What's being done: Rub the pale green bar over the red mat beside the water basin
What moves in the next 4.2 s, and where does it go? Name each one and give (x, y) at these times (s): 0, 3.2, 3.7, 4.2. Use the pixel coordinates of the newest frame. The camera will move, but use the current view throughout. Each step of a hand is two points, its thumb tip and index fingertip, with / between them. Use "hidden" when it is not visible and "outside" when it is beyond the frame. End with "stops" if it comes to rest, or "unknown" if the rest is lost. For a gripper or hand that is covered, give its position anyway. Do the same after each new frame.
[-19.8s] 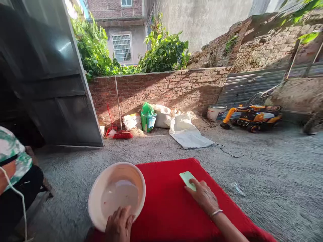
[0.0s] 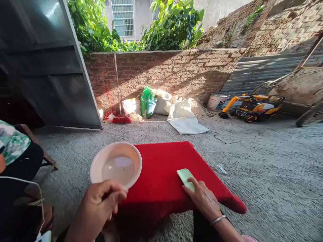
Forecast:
pale green bar: (187, 179) (188, 179) (151, 187) (157, 178)
left hand: (120, 179)/(120, 186) (138, 176)/(136, 171) (130, 187)/(135, 175) (135, 188)/(136, 182)
right hand: (184, 184)/(186, 182) (190, 188)/(190, 184) (155, 198)/(154, 191) (159, 185)/(160, 182)

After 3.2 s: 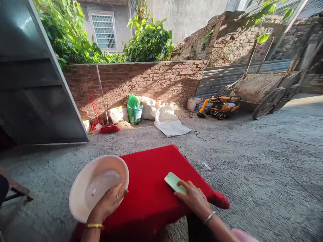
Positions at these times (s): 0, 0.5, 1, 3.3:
pale green bar: (175, 183) (140, 200) (146, 188) (158, 181)
left hand: (125, 190)/(124, 185) (118, 205)/(124, 190) (123, 206)/(124, 197) (127, 194)/(125, 183)
right hand: (178, 192)/(177, 188) (145, 211)/(144, 203) (149, 196)/(150, 191) (159, 188)/(160, 183)

